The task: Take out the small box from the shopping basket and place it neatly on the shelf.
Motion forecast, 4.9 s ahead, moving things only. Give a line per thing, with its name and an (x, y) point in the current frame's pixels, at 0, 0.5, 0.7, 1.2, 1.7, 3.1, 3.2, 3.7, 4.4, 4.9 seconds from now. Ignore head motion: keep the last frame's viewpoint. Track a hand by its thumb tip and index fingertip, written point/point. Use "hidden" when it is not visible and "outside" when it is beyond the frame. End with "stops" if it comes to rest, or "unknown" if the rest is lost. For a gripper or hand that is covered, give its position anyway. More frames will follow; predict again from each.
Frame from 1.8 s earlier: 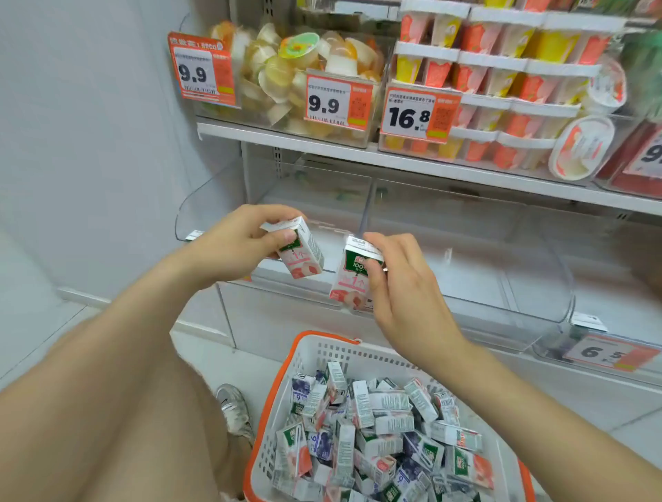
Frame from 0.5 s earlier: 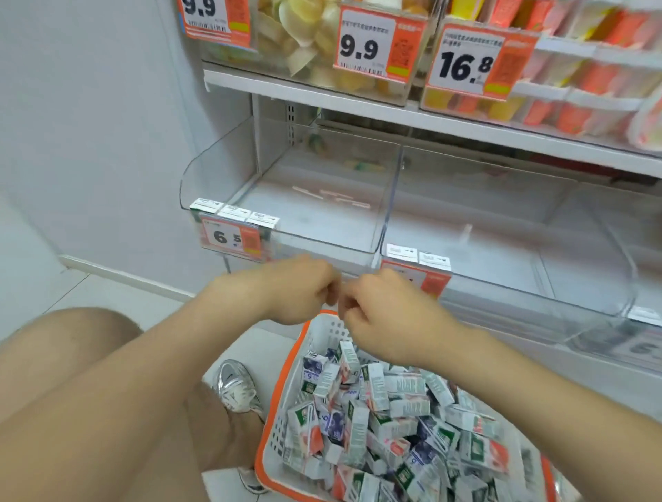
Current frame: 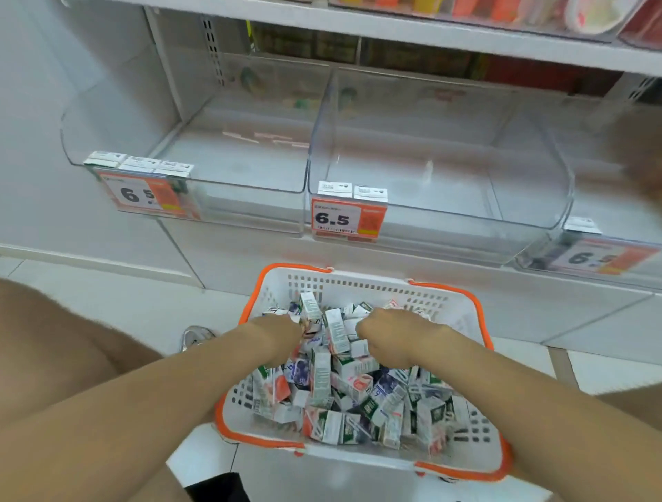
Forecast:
purple grape juice carton: hidden hidden hidden (394, 319) (415, 330) (633, 224) (612, 232) stops
pink peach juice carton: hidden hidden hidden hidden (335, 374) (561, 199) (552, 205) (515, 205) (350, 188) (237, 165)
left hand: (270, 342)/(287, 338) (290, 360)/(334, 353) (304, 352)/(331, 348) (301, 360)/(323, 360) (342, 395)/(343, 368) (621, 161)/(596, 170) (616, 167)/(589, 175) (594, 149)/(530, 161) (336, 127)/(347, 144) (166, 172)/(171, 161)
right hand: (387, 336)/(386, 344) (417, 372)/(399, 359) (397, 391)/(394, 356) (388, 327)/(394, 323) (407, 293)/(437, 310) (620, 225)/(614, 206) (611, 217)/(595, 217) (594, 166)/(569, 162) (360, 159)/(358, 152) (224, 157)/(225, 140)

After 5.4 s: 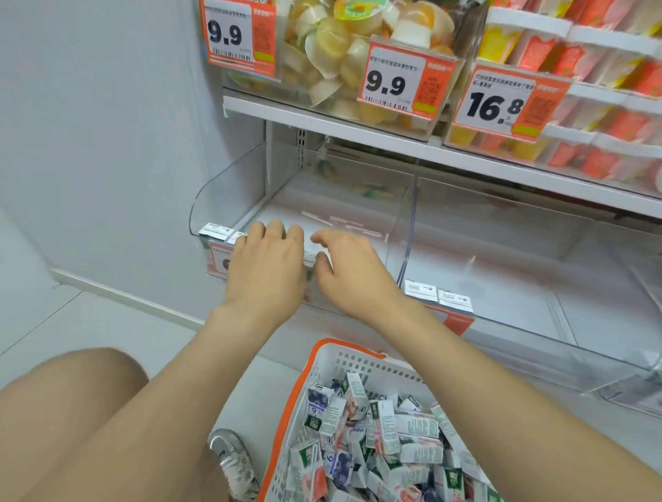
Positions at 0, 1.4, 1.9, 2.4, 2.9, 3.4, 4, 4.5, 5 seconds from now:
pink peach juice carton: (311, 267) (302, 276) stops
pink peach juice carton: hidden (373, 433) (373, 433) (387, 422) (395, 424) (376, 392) (347, 267) (335, 277) (337, 283)
pink peach juice carton: hidden (412, 451) (406, 448) (432, 479) (419, 441) (422, 390) (409, 302) (367, 266) (360, 292)
right hand: (324, 255)/(313, 240) (414, 466)/(418, 407) (441, 467)/(426, 439) outside/(419, 441) (437, 465)/(430, 434) (429, 387)/(430, 356) (408, 319)/(432, 290) (375, 272)/(361, 239) (379, 281)/(369, 269)

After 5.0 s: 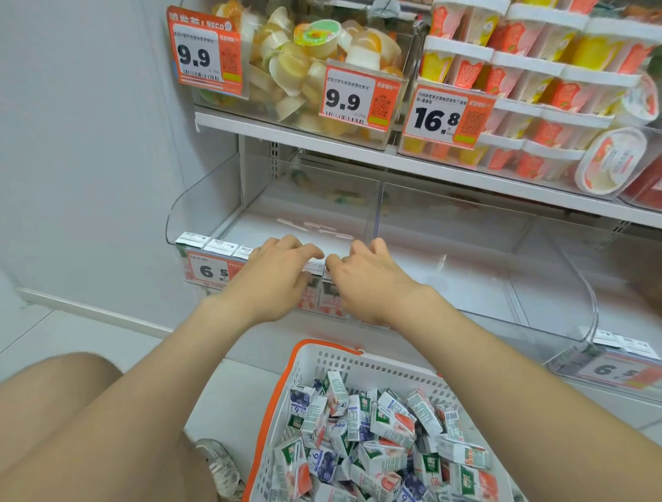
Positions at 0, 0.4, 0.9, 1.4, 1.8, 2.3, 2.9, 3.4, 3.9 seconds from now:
pink peach juice carton: hidden hidden hidden (329, 411) (374, 409) (360, 358) (325, 298) (257, 223) (218, 225)
pink peach juice carton: (393, 423) (393, 423) (393, 423) (390, 413) (413, 403) (416, 364) (358, 318) (293, 233) (244, 222)
left hand: (305, 271)/(322, 254) (325, 365)/(323, 359) (302, 424)/(314, 406) (293, 433)/(329, 425) (376, 399)/(358, 401) (364, 335)/(364, 322) (315, 314)/(313, 292) (269, 230)/(273, 199) (201, 217)/(225, 202)
right hand: (348, 277)/(339, 267) (383, 362)/(370, 360) (410, 414)/(406, 406) (391, 429)/(381, 401) (406, 377)/(402, 379) (398, 360)/(402, 329) (364, 297)/(361, 279) (293, 224)/(295, 197) (251, 222)/(250, 202)

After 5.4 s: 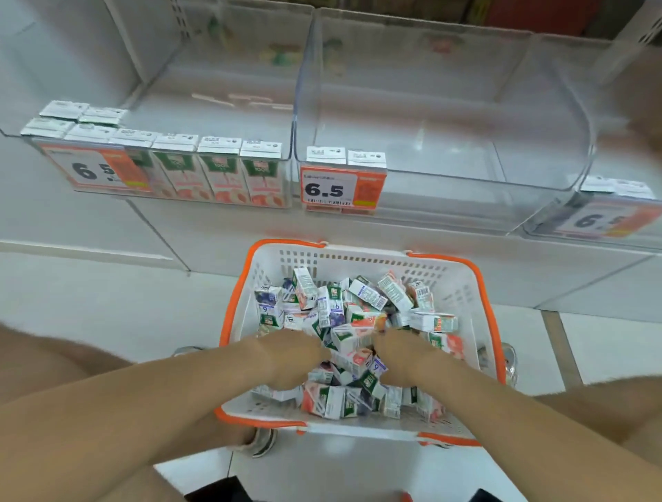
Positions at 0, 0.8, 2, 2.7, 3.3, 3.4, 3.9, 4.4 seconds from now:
pink peach juice carton: (350, 363) (349, 352) (428, 170) (587, 156) (586, 185) (585, 182) (485, 160) (264, 79)
purple grape juice carton: (375, 370) (382, 366) (514, 169) outside outside stops
left hand: (295, 367)/(323, 359) (335, 357)/(338, 347) (490, 139)/(426, 131) (646, 150)/(607, 107) (644, 179)/(594, 139) (644, 177)/(596, 135) (495, 147)/(508, 114) (176, 77)/(186, 94)
right hand: (386, 375)/(381, 356) (397, 372)/(392, 356) (497, 156)/(483, 144) outside outside outside (535, 121)/(499, 136) (281, 87)/(270, 38)

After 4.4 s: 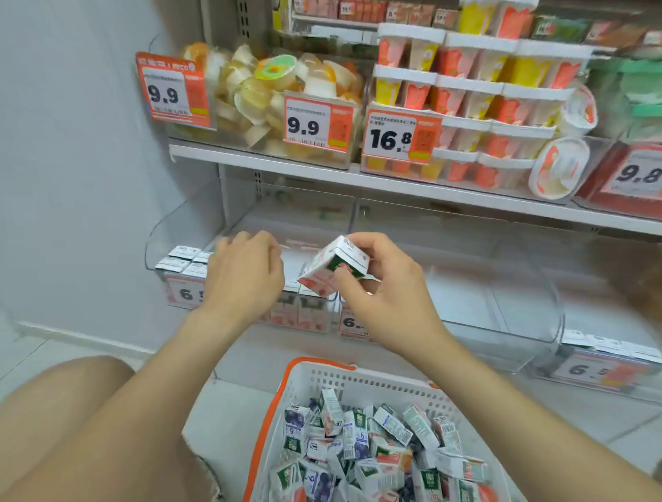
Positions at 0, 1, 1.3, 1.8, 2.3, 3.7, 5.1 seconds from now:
pink peach juice carton: (333, 266) (235, 263) stops
purple grape juice carton: (355, 434) (355, 434) (355, 434) (355, 434) (350, 448) (281, 308) (429, 294)
pink peach juice carton: hidden hidden (363, 473) (359, 475) (372, 482) (325, 289) (267, 271)
left hand: (274, 251)/(274, 258) (245, 311)/(228, 294) (297, 407)/(296, 402) (314, 434)/(346, 412) (330, 438)/(350, 408) (287, 284)/(286, 276) (430, 279)/(421, 260)
right hand: (343, 271)/(340, 248) (268, 305)/(264, 313) (379, 409)/(386, 419) (370, 490)/(363, 450) (372, 494)/(390, 479) (333, 299)/(335, 270) (439, 271)/(428, 266)

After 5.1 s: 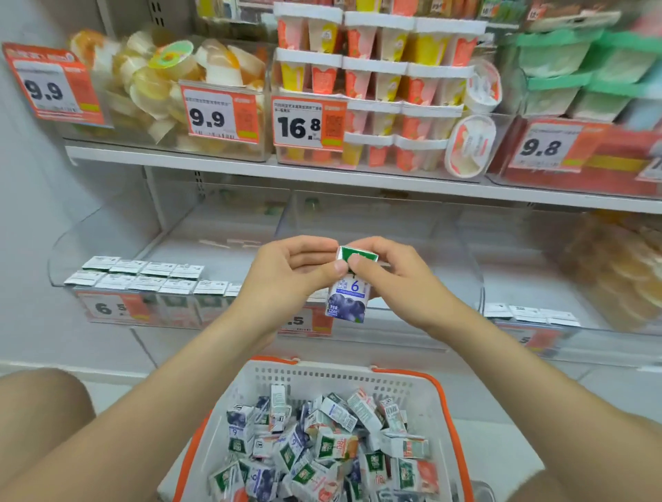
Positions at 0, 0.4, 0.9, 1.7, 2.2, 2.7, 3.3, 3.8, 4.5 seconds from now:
purple grape juice carton: (351, 284) (523, 263) (587, 325) (589, 335) stops
pink peach juice carton: (313, 480) (313, 480) (313, 480) (313, 480) (327, 499) outside (327, 431) (302, 355) (310, 303)
orange juice carton: (404, 446) (404, 446) (404, 446) (404, 446) (388, 440) (388, 439) (371, 430) (370, 291) (348, 313)
left hand: (343, 268)/(336, 249) (460, 282)/(469, 279) (496, 335)/(504, 319) (399, 385)/(411, 391) (325, 469)/(334, 463) outside/(335, 481) (327, 411)/(331, 402) (312, 334)/(311, 323) (305, 280)/(306, 277)
right hand: (354, 259)/(344, 255) (525, 239)/(518, 231) (599, 321)/(577, 299) (448, 405)/(460, 422) (424, 458)/(397, 442) (428, 447)/(388, 431) (370, 418)/(369, 397) (380, 303)/(379, 270) (362, 294)/(345, 280)

